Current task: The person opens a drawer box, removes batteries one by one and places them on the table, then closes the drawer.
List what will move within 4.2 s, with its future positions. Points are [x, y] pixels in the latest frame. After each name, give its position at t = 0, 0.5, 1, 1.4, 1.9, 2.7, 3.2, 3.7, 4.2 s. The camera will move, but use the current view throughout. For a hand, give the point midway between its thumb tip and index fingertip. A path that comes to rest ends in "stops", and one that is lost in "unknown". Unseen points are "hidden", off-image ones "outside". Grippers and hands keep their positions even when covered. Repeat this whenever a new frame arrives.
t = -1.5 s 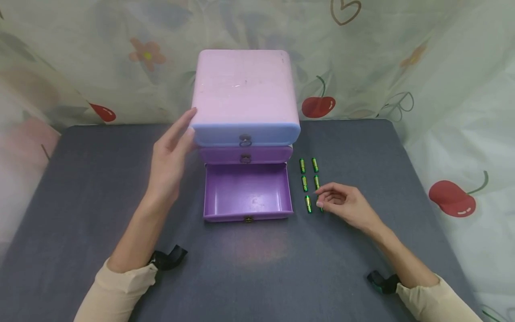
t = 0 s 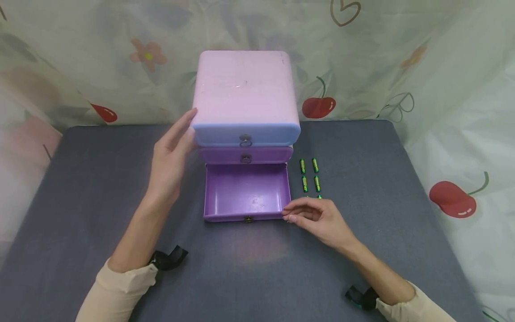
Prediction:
right hand: [288, 213] [273, 222] [265, 223] [261, 222] [259, 222] [250, 228] [242, 227] [243, 226] unknown

